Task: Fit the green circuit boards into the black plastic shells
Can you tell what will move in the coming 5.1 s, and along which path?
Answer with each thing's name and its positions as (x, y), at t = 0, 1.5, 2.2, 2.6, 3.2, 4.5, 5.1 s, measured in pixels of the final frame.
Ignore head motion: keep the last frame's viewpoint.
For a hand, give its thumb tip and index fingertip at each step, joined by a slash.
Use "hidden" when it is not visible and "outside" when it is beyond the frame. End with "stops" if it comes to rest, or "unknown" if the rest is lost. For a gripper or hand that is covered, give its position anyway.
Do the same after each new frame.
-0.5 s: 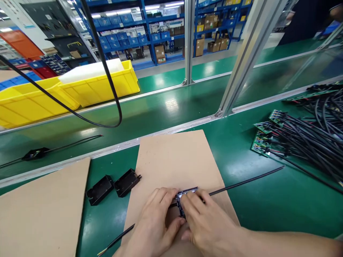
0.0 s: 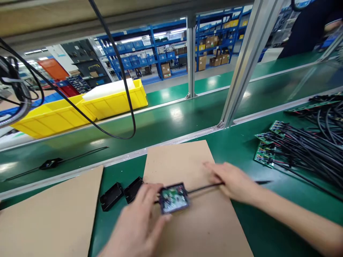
black plastic shell: (174, 198) (84, 155) stops
green circuit board with cables: (174, 198) (84, 154) stops
black plastic shell: (134, 189) (196, 201) (183, 203) stops
green circuit board with cables: hidden (299, 123) (225, 194) (214, 155) (227, 150) (209, 218) (201, 214)
green circuit board with cables: hidden (297, 123) (219, 190) (208, 153) (220, 147) (214, 237) outside
green circuit board with cables: hidden (296, 123) (224, 193) (212, 155) (224, 149) (221, 255) (216, 247)
green circuit board with cables: hidden (299, 123) (225, 194) (214, 155) (227, 150) hidden hidden
left hand: (163, 208)/(162, 185) (209, 191)/(202, 169) (253, 234)/(267, 201) unknown
right hand: (220, 179)/(203, 168) (313, 137)/(305, 140) (254, 209)/(237, 201) (264, 194)/(262, 182) (301, 228)/(277, 202) (218, 236)/(210, 214) outside/(217, 249)

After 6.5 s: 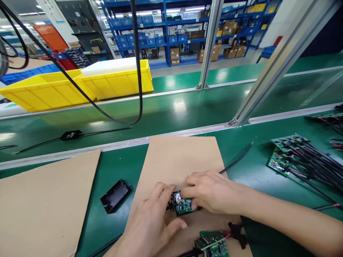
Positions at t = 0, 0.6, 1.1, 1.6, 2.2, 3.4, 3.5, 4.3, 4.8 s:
black plastic shell: (185, 203) (182, 201) (182, 200) (183, 200) (187, 198) (185, 208) (190, 205) (187, 199) (190, 199)
green circuit board with cables: (184, 203) (181, 199) (181, 198) (184, 200) (188, 198) (186, 210) (190, 206) (187, 197) (191, 195)
left hand: (180, 218)/(178, 190) (176, 214)/(179, 191) (176, 215)/(179, 192) (171, 206)/(170, 219) (163, 200)/(173, 196) (168, 205)/(172, 208) (168, 206)/(172, 204) (181, 216)/(193, 212) (176, 218)/(194, 197)
right hand: (192, 202)/(191, 200) (190, 198)/(186, 200) (188, 200)/(188, 201) (185, 199)/(187, 202) (185, 199)/(184, 200) (176, 201)/(177, 194) (187, 201)/(188, 188) (209, 200)/(205, 206) (210, 201)/(206, 204)

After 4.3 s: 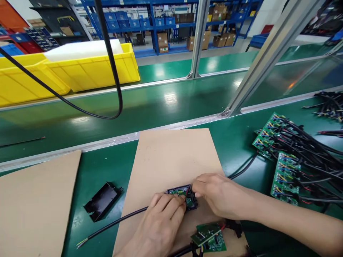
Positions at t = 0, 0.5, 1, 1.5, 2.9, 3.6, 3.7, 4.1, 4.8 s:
black plastic shell: (182, 198) (186, 197) (187, 193) (186, 198) (181, 203) (126, 113) stops
black plastic shell: (103, 201) (103, 201) (103, 201) (103, 201) (103, 201) (103, 201) (101, 200) (187, 206) (197, 209)
green circuit board with cables: (182, 197) (186, 194) (188, 190) (187, 197) (181, 204) (126, 112) stops
green circuit board with cables: (206, 234) (206, 234) (206, 234) (206, 234) (206, 234) (206, 234) (206, 234) (206, 237) (186, 191)
left hand: (177, 215)/(189, 209) (171, 217)/(189, 194) (171, 219)/(188, 195) (175, 215)/(187, 203) (146, 211)/(151, 214) (115, 184)/(113, 161) (105, 204)/(104, 180) (185, 216)/(187, 189) (187, 206)/(181, 224)
right hand: (205, 194)/(200, 201) (205, 195)/(201, 199) (197, 193)/(194, 197) (199, 194)/(194, 191) (198, 186)/(195, 187) (206, 162)/(199, 157) (226, 225)/(219, 212) (219, 227)/(218, 228) (196, 184)/(188, 181)

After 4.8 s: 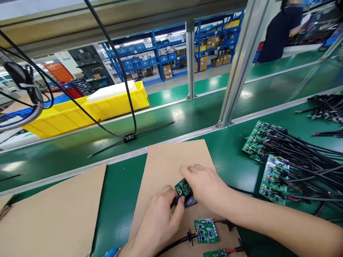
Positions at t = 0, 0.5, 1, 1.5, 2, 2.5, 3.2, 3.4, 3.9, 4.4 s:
black plastic shell: (189, 199) (179, 199) (179, 200) (179, 201) (181, 201) (180, 202) (186, 201) (186, 201) (179, 199) (187, 196)
green circuit board with cables: (183, 189) (180, 200) (181, 201) (181, 202) (181, 204) (180, 205) (188, 202) (188, 201) (179, 201) (189, 197)
left hand: (181, 197)/(177, 210) (178, 208)/(173, 204) (179, 212)/(178, 192) (176, 215)/(174, 201) (168, 207)/(170, 212) (162, 207)/(167, 210) (165, 204)/(173, 209) (164, 201)/(171, 208) (167, 201)/(172, 206) (184, 212)/(191, 202)
right hand: (190, 183)/(184, 180) (186, 203)/(179, 195) (186, 200)/(185, 200) (185, 200)/(185, 202) (182, 200)/(184, 201) (180, 202)/(183, 202) (179, 208)/(173, 190) (181, 206)/(174, 193) (177, 217)/(184, 214) (192, 208)/(183, 192)

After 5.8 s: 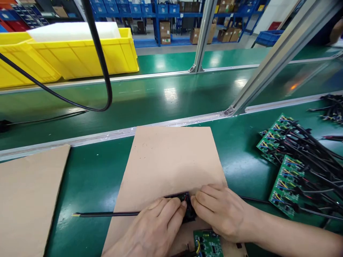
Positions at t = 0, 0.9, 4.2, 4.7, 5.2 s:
black plastic shell: (181, 207) (178, 203) hidden hidden (4, 136)
green circuit board with cables: (182, 203) (182, 197) hidden hidden outside
left hand: (171, 224)/(187, 205) (174, 221)/(187, 209) outside unknown

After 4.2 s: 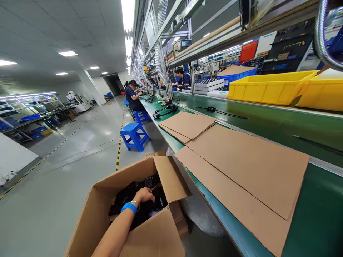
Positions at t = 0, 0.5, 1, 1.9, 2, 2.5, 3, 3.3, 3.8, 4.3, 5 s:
black plastic shell: hidden hidden (210, 166) outside outside hidden hidden hidden hidden hidden hidden
black plastic shell: hidden hidden (213, 166) outside outside outside outside (304, 166) (301, 178) stops
black plastic shell: hidden hidden (217, 168) outside outside outside outside (300, 153) (294, 162) stops
black plastic shell: hidden hidden (217, 168) outside outside outside outside outside outside outside hidden

